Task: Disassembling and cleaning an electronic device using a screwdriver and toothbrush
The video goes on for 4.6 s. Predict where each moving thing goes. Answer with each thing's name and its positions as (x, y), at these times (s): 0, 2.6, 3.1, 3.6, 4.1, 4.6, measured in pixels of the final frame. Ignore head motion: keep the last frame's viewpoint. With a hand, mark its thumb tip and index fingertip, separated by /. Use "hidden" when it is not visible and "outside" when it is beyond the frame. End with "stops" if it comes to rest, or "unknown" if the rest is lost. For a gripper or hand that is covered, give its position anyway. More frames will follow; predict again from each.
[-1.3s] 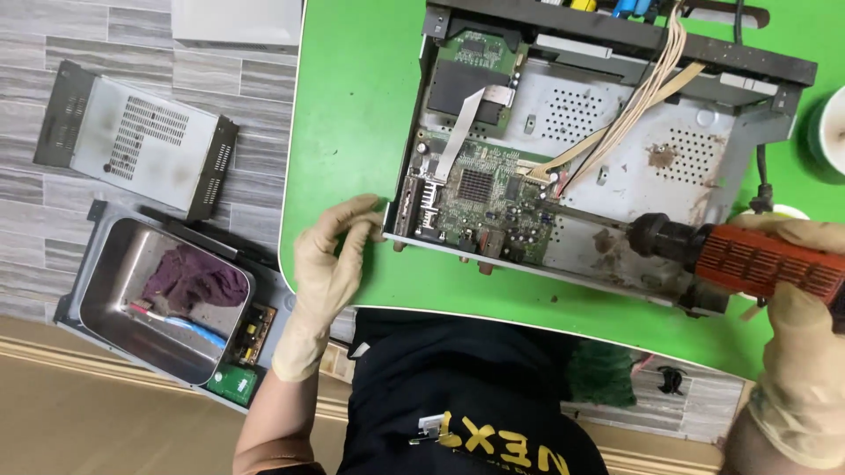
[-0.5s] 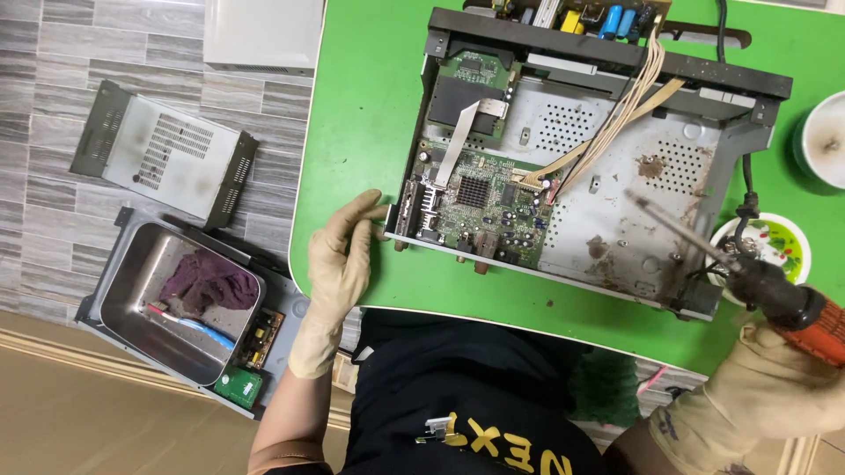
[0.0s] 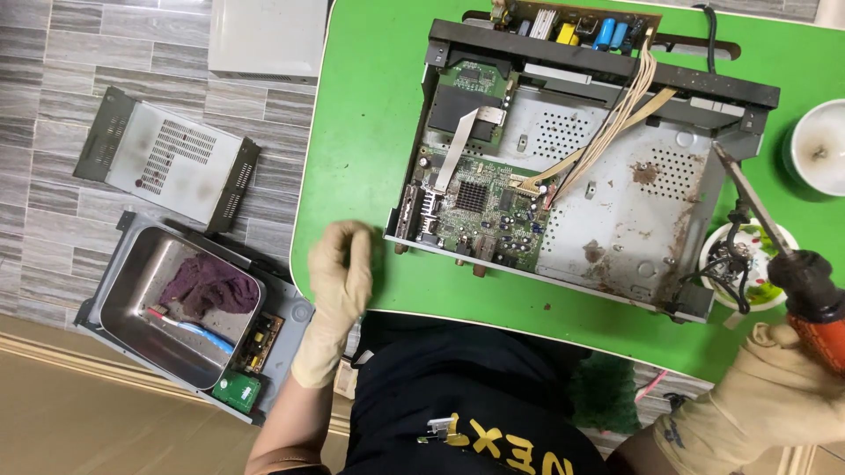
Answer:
orange-handled screwdriver: (800, 280) hidden hidden (750, 294) (721, 256) (683, 231)
open electronic device chassis with circuit boards: (570, 174) (576, 102) (583, 118) (584, 121) (592, 123) (593, 122)
left hand: (363, 234)/(372, 240) (421, 174)/(431, 151) (425, 178)/(431, 163) (425, 173)/(424, 162) (434, 171)/(428, 158) (437, 169)/(431, 154)

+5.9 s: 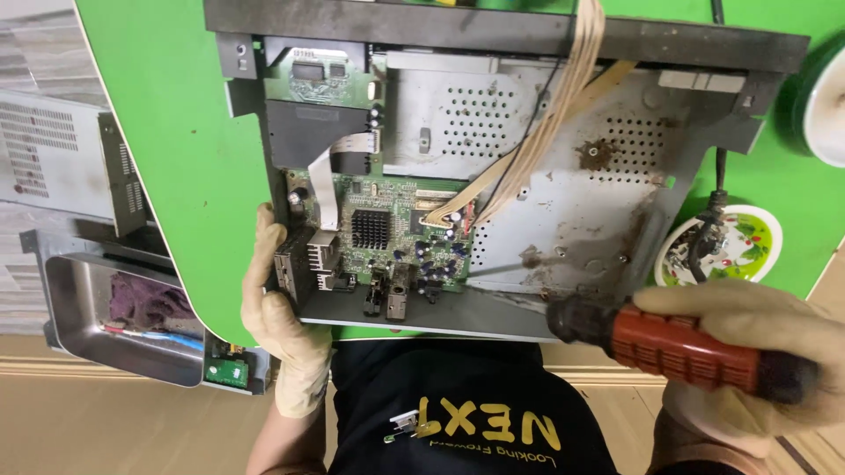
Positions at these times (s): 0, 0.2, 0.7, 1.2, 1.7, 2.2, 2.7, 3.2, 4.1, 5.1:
orange-handled screwdriver: (627, 335) (613, 324) (706, 283) (726, 242) (716, 243) (696, 252) outside outside (791, 262) (742, 250)
open electronic device chassis with circuit boards: (475, 178) (470, 182) (478, 194) (482, 222) (481, 211) (462, 206) (464, 215) (450, 212) (488, 212) (466, 150)
left hand: (270, 299)/(274, 235) (268, 302)/(274, 236) (218, 299)/(251, 234) (243, 188)/(208, 133) (308, 192)/(262, 125) (304, 191)/(277, 134) (256, 144)/(224, 143) (231, 139)/(211, 136) (395, 229)/(290, 49) (334, 154)/(336, 16)
right hand: (673, 397)/(712, 324) (707, 373)/(700, 312) (840, 288)/(823, 278) outside/(840, 261) (803, 235)/outside outside/(842, 272) outside outside (796, 340)/outside (758, 304)/(797, 309)

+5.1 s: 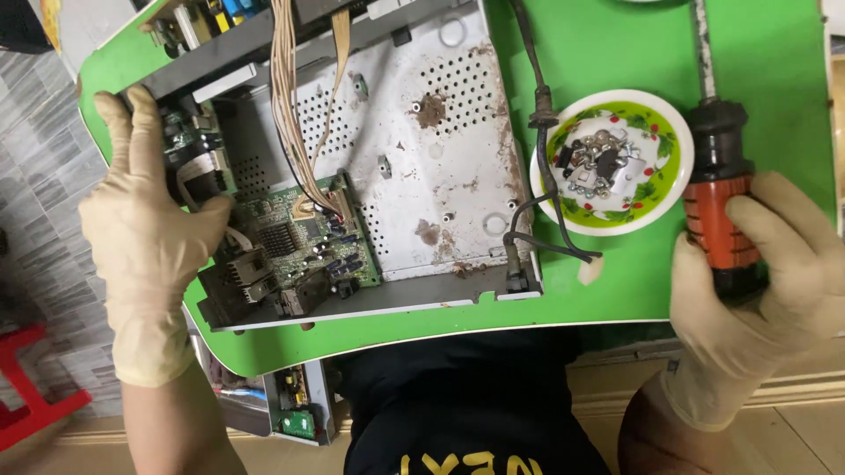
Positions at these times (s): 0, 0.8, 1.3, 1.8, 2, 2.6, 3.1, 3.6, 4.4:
orange-handled screwdriver: (720, 165) (749, 228) (734, 191) (678, 145) (668, 141) (621, 182) (602, 134) stops
open electronic device chassis with circuit boards: (343, 158) (357, 174) (357, 163) (323, 159) (329, 165) (276, 177) (300, 169) (312, 159) (228, 187)
left hand: (223, 191)/(133, 89) (213, 197)/(151, 90) (204, 177)/(141, 75) (193, 179)/(133, 89) (225, 192)/(204, 154) (216, 196)/(96, 93) (209, 187)/(112, 116) (215, 181)/(146, 123) (122, 258)/(71, 193)
right hand: (702, 218)/(734, 204) (744, 278)/(764, 269) (726, 242)/(723, 240) (658, 210)/(717, 163) (665, 217)/(722, 168) (637, 225)/(708, 140) outside (694, 188)/(688, 176) outside

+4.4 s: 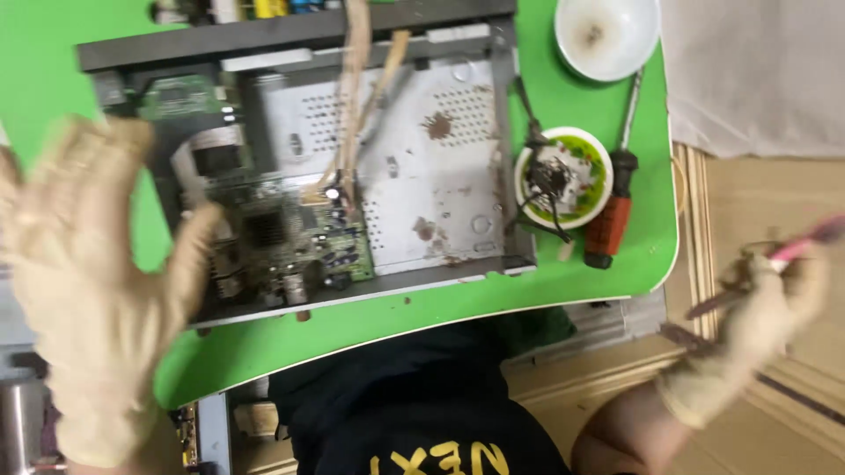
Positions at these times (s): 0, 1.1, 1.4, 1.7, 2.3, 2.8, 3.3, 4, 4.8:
pink toothbrush: (779, 260) (380, 176) (317, 160) (313, 143) (334, 108) (331, 141) (434, 139) (481, 82) (476, 118)
open electronic device chassis with circuit boards: (330, 165) (330, 165) (347, 155) (344, 157) (335, 163) (321, 175) (320, 172) (296, 175) (314, 170)
left hand: (227, 209)/(157, 138) (234, 183)/(133, 100) (236, 164)/(173, 115) (231, 172)/(164, 128) (225, 173)/(164, 134) (225, 178)/(160, 133) (228, 179)/(163, 131) (105, 157)/(99, 106) (133, 155)/(129, 147)
right hand: (748, 258)/(761, 250) (457, 178)/(447, 173) (387, 173)/(348, 151) (338, 137)/(274, 128) (411, 160)/(351, 113) (382, 170)/(338, 134) (576, 233)/(501, 159) (564, 112)/(511, 77) (545, 191)/(519, 132)

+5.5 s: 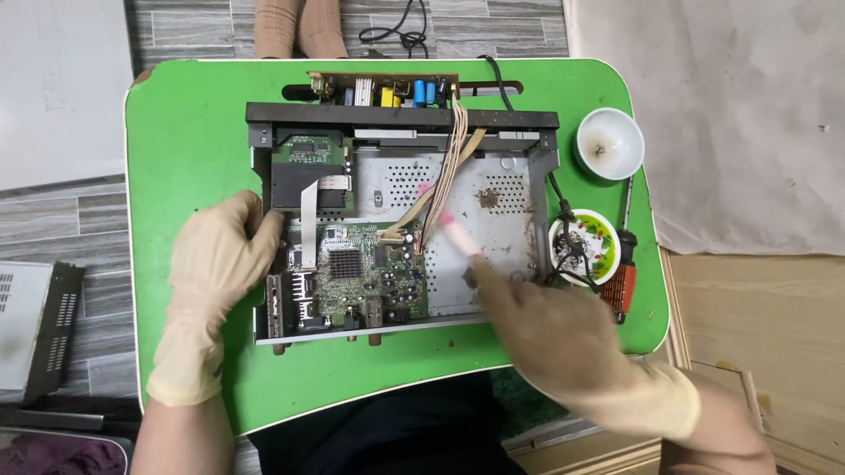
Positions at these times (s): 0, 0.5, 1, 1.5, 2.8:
pink toothbrush: (457, 235) (553, 232) (543, 256) (503, 186) (503, 259)
left hand: (273, 211)/(250, 240) (272, 212)/(256, 245) (275, 211)/(259, 241) (275, 213)/(262, 239) (271, 212)/(266, 234)
right hand: (498, 291)/(490, 253) (600, 294)/(575, 255) (589, 273)/(575, 241) (531, 168)/(510, 169) (567, 228)/(529, 229)

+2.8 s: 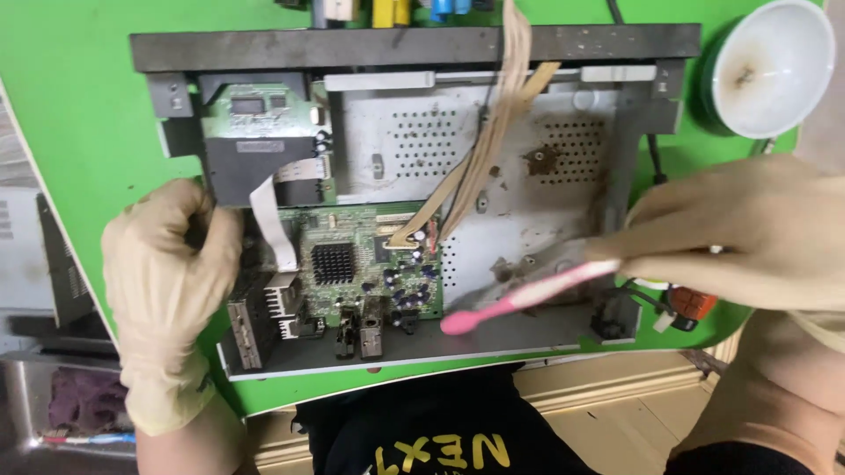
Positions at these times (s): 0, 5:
pink toothbrush: (535, 292) outside
open electronic device chassis with circuit boards: (422, 211) outside

